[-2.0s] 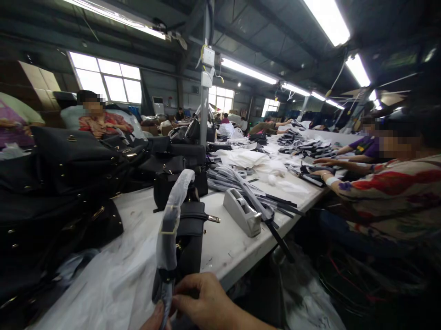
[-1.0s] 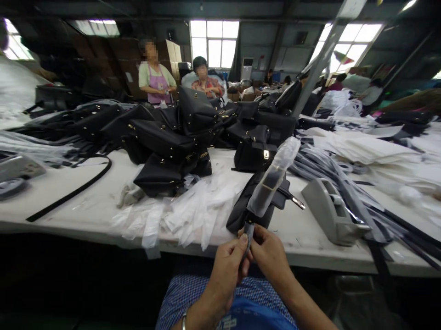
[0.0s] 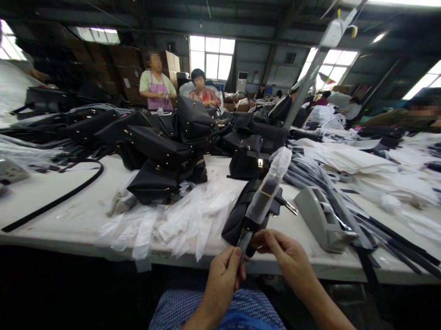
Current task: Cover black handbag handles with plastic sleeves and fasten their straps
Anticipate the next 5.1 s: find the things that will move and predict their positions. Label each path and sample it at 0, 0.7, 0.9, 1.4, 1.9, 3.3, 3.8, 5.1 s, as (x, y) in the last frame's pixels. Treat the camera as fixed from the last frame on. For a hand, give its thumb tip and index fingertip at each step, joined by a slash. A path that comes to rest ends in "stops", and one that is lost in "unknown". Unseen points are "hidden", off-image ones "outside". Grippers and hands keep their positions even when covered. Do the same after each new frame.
black handbag with plastic-wrapped handle: (253, 211) (284, 198) (274, 212) (269, 208) (270, 207) (267, 206) (272, 204) (264, 204)
short clear plastic sleeve: hidden hidden hidden hidden hidden (211, 279) (242, 250) (246, 235)
left hand: (242, 244)/(248, 262) (229, 222)/(219, 201) (246, 237)/(237, 217) (248, 248)/(253, 258) (230, 208)/(225, 204) (217, 267)/(217, 265) (245, 234)/(246, 235) (240, 251)/(248, 237)
right hand: (264, 229)/(255, 234) (309, 112)/(301, 132) (302, 128)/(292, 138) (263, 243)/(257, 245) (252, 241)/(248, 252) (236, 245)/(232, 238) (256, 236)/(249, 240) (250, 227)/(247, 243)

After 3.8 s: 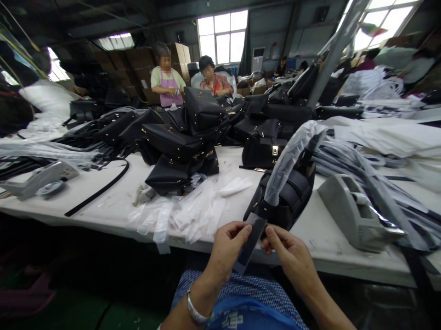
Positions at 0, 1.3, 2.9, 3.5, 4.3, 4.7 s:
black handbag with plastic-wrapped handle: (284, 195) (273, 195) (283, 200) (281, 201) (291, 196) (285, 201)
short clear plastic sleeve: (249, 242) (253, 227) (254, 230) (253, 232) (259, 234) (255, 233)
left hand: (252, 226)/(255, 227) (248, 243)/(256, 229) (258, 238)/(253, 234) (256, 240)/(254, 235) unknown
right hand: (265, 229)/(258, 232) (256, 220)/(255, 236) (414, 207)/(391, 214) (352, 247)/(351, 251) (257, 227)/(259, 238) (258, 232)/(252, 238)

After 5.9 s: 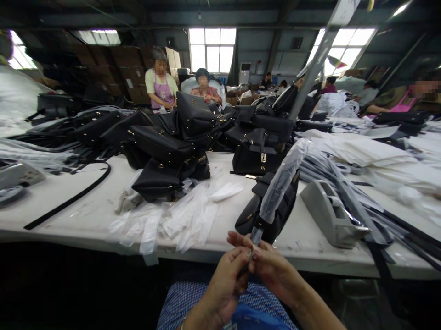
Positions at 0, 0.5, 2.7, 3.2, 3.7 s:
black handbag with gold clasp: (252, 158) (252, 158) (254, 158) (288, 214) (283, 229)
short clear plastic sleeve: (254, 242) (243, 247) hidden hidden hidden
left hand: (250, 246)/(251, 263) (236, 232)/(238, 227) unknown
right hand: (251, 246)/(242, 243) (276, 240)/(270, 238) (265, 160)/(267, 156) (281, 182)/(281, 186) (277, 250)/(271, 249)

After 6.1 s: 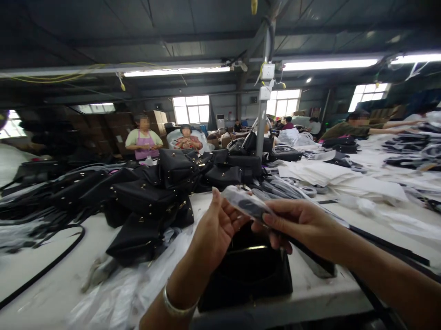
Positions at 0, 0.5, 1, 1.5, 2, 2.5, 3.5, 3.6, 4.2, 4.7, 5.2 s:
black strap in plastic sleeve: (258, 209) (101, 297) outside outside outside outside outside outside outside outside outside
left hand: (217, 190)/(241, 190) outside outside outside outside outside outside outside outside outside outside
right hand: (261, 215)/(253, 222) (201, 315)/outside outside outside outside outside outside outside outside outside outside

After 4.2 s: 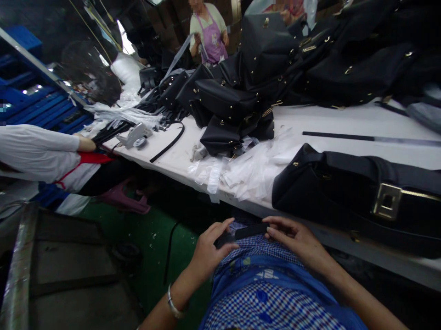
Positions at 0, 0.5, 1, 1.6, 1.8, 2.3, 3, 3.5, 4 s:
black handbag with gold clasp: (362, 202) (362, 202) (362, 202) (362, 202) (362, 202) (362, 202) (362, 202) (362, 202) (361, 213)
black strap in plastic sleeve: (241, 234) (277, 240) (299, 251) (355, 261) (372, 258) (363, 261) (409, 271) outside outside
left hand: (236, 242)/(234, 221) (273, 246)/(266, 253) (296, 254)/(280, 262) (359, 283)/(367, 251) (370, 265)/(355, 275) (368, 257)/(364, 292) (416, 294)/(382, 269) unknown
right hand: (267, 228)/(262, 222) (302, 238)/(290, 225) (332, 255)/(311, 236) (408, 276)/(372, 249) (423, 273)/(381, 265) (397, 257)/(370, 266) outside/(426, 281) outside outside

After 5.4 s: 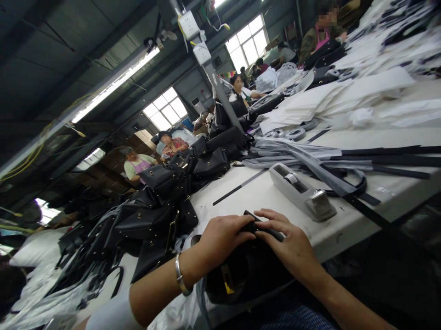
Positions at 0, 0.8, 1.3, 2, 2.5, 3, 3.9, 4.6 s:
black handbag with gold clasp: (245, 268) (248, 271) (247, 272) (251, 271) (250, 274) (251, 273) (241, 275) (210, 288)
black strap in plastic sleeve: (245, 229) (252, 234) (256, 234) (247, 223) (251, 226) (250, 228) (221, 259) (152, 300)
left hand: (255, 238)/(255, 224) (255, 240)/(255, 229) (255, 242)/(254, 229) (257, 231)/(246, 222) (258, 239)/(253, 236) (256, 239)/(254, 232) (224, 241)/(232, 239) (149, 323)/(161, 323)
right hand: (258, 229)/(253, 225) (288, 230)/(293, 237) (308, 230)/(309, 235) (262, 232)/(262, 232) (262, 237)/(263, 238) (262, 238)/(264, 239) (244, 251)/(228, 238) (164, 299)/(154, 277)

